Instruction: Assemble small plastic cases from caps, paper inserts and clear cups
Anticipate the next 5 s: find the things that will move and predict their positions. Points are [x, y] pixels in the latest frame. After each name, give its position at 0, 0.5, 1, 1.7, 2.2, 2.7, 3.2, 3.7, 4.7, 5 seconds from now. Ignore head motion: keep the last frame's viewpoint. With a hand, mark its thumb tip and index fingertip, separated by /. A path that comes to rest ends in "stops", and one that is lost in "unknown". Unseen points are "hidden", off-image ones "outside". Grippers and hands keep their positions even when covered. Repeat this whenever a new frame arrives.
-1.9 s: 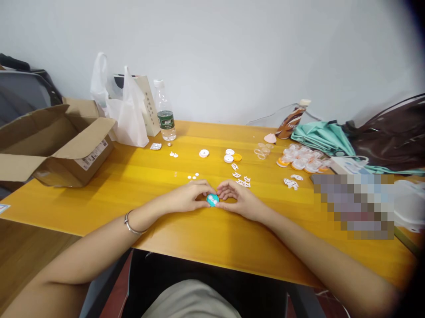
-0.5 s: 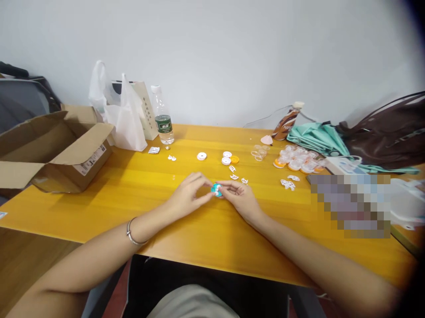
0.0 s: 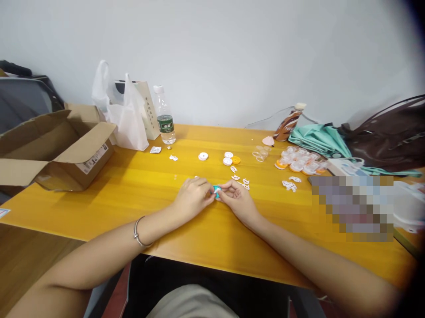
right hand: [216, 190]/[221, 189] [215, 191]/[222, 191] [216, 190]/[222, 189] [219, 188]/[224, 188] [220, 189]/[221, 187] [219, 193]/[214, 185] [216, 197]/[215, 185] stops

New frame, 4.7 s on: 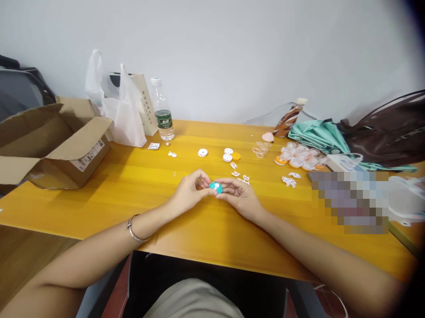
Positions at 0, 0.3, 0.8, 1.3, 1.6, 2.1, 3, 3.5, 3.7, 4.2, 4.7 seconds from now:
white round plastic disc: [228, 158] [228, 158] [228, 158] [229, 158] [224, 159] [207, 175] [215, 187] [212, 190] [213, 192] [214, 190] [215, 187]
left hand: [217, 191]/[209, 184] [215, 190]/[210, 185] [207, 174]/[206, 173] [228, 159]/[229, 161] [225, 161]/[223, 162] [204, 176]/[210, 169] [216, 195]/[222, 185] [216, 198]/[221, 186] [215, 198]/[220, 188] [216, 200]/[221, 187] [181, 159]/[184, 157]

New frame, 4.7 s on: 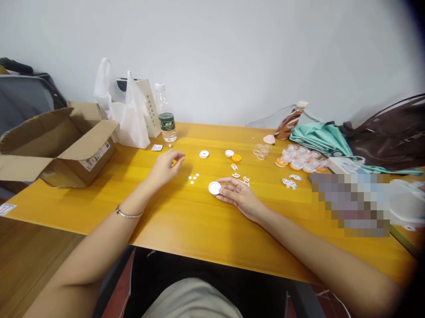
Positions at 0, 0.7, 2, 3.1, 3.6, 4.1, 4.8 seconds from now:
white round plastic disc: [214, 187] [215, 187] [206, 190] stops
white patterned paper insert: [296, 177] [296, 177] [294, 176] [217, 183] [216, 182] [219, 183] [220, 188]
small printed paper insert: hidden hidden hidden [245, 180] [241, 181] [229, 182] [223, 187]
left hand: [183, 160]/[185, 159] [178, 170]/[182, 171] [208, 197]/[210, 191] [210, 188]/[213, 187] [208, 187]/[212, 185] [210, 189]/[214, 187] [211, 193]/[218, 190]
right hand: [221, 190]/[219, 182] [221, 190]/[218, 183] [298, 179]/[295, 177] [250, 177]/[244, 172] [245, 177]/[242, 176] [228, 188]/[226, 177] [223, 194]/[221, 184]

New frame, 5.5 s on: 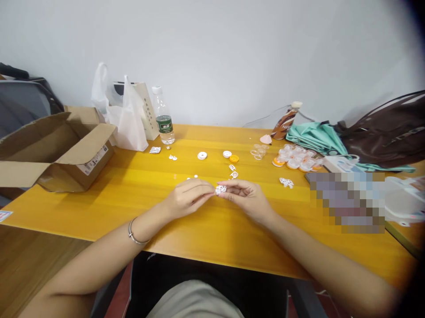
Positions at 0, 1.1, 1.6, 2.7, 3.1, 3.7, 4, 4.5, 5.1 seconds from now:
white patterned paper insert: [219, 190] [219, 189] [217, 188] [214, 181] [215, 181] [215, 181] [215, 182] [216, 186] [217, 186]
small printed paper insert: [222, 188] [221, 188] [221, 188] [216, 180] [217, 181] [216, 180] [217, 182] hidden hidden
small printed paper insert: [232, 167] [232, 167] [232, 167] [230, 174] [230, 177] [229, 177] [229, 176] [221, 184] [221, 186]
left hand: [210, 195]/[216, 193] [215, 194]/[220, 188] [217, 195]/[219, 186] [211, 183]/[210, 181] [210, 185]/[210, 183] [208, 187]/[211, 182] [209, 187]/[211, 184] [209, 190]/[211, 190] [210, 191]/[212, 190]
right hand: [221, 196]/[219, 186] [222, 192]/[221, 182] [223, 190]/[224, 184] [238, 173]/[231, 172] [234, 175]/[234, 171] [230, 180]/[230, 175] [232, 178]/[233, 173] [222, 187]/[218, 181] [220, 191]/[218, 183]

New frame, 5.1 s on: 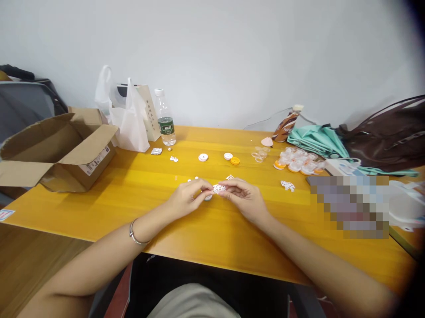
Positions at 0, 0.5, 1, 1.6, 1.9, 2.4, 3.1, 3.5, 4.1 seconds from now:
white round plastic disc: [209, 197] [208, 195] [208, 194] [212, 199] [212, 200] [212, 201] [211, 196] [210, 194] [215, 187]
white patterned paper insert: [217, 188] [218, 193] [222, 191] [215, 195] [213, 196] [212, 196] [213, 193] [212, 192] [217, 185]
clear plastic cup: hidden hidden hidden hidden hidden hidden [258, 155] [242, 164] hidden
left hand: [210, 193]/[213, 192] [211, 196]/[214, 195] [213, 200]/[211, 186] [219, 209]/[212, 198] [219, 209]/[213, 198] [217, 208]/[212, 199] [215, 205]/[213, 197] [216, 205]/[214, 196] [219, 196]/[221, 181]
right hand: [221, 193]/[219, 185] [219, 197]/[218, 190] [220, 193]/[220, 190] [220, 194]/[215, 193] [218, 197]/[214, 199] [216, 199]/[214, 200] [257, 156]/[266, 149] [236, 167]/[242, 157] [221, 190]/[216, 177]

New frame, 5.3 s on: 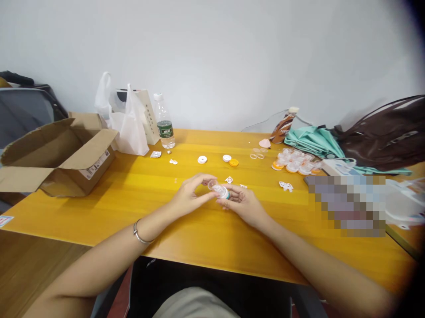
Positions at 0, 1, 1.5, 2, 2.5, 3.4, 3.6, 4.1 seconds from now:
teal round cap with white gears: [227, 195] [225, 201] [225, 203] [225, 203] [224, 205] stops
white round plastic disc: [224, 193] [219, 202] [221, 202] [222, 201] [221, 203] stops
white patterned paper insert: [220, 191] [217, 199] [217, 198] [218, 198] [217, 201] stops
clear plastic cup: [214, 186] [215, 192] [213, 195] [214, 192] [212, 197] [212, 201] [210, 196] [212, 201]
left hand: [216, 194]/[216, 181] [216, 195]/[221, 186] [218, 202]/[214, 193] [216, 200]/[218, 185] [216, 201]/[217, 194] [212, 202]/[210, 197] [213, 197]/[199, 201] [213, 203]/[212, 196]
right hand: [218, 201]/[216, 187] [217, 205]/[215, 205] [214, 209]/[215, 200] [215, 209]/[217, 202] [213, 210]/[215, 204] [212, 215]/[208, 206] [212, 213]/[208, 205] [212, 212]/[208, 202]

